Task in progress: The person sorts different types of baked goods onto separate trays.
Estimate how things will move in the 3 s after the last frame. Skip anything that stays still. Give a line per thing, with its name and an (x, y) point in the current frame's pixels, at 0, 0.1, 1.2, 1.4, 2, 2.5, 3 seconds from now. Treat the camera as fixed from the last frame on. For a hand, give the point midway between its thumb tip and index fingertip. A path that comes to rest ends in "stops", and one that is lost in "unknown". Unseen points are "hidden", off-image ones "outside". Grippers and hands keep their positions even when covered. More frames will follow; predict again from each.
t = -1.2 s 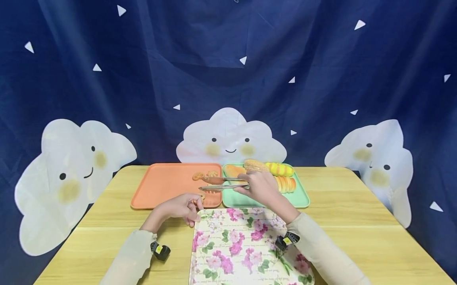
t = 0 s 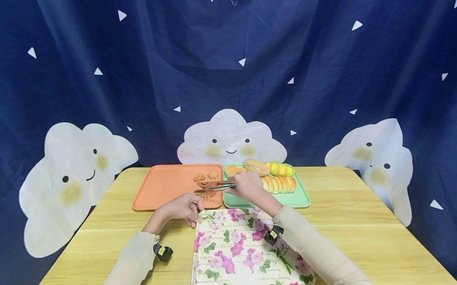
metal tongs: (221, 186) (221, 185) (249, 167) (266, 165) (306, 168) (314, 176) (314, 179)
right hand: (229, 192) (229, 191) (258, 172) (274, 171) (315, 178) (324, 186) (323, 188)

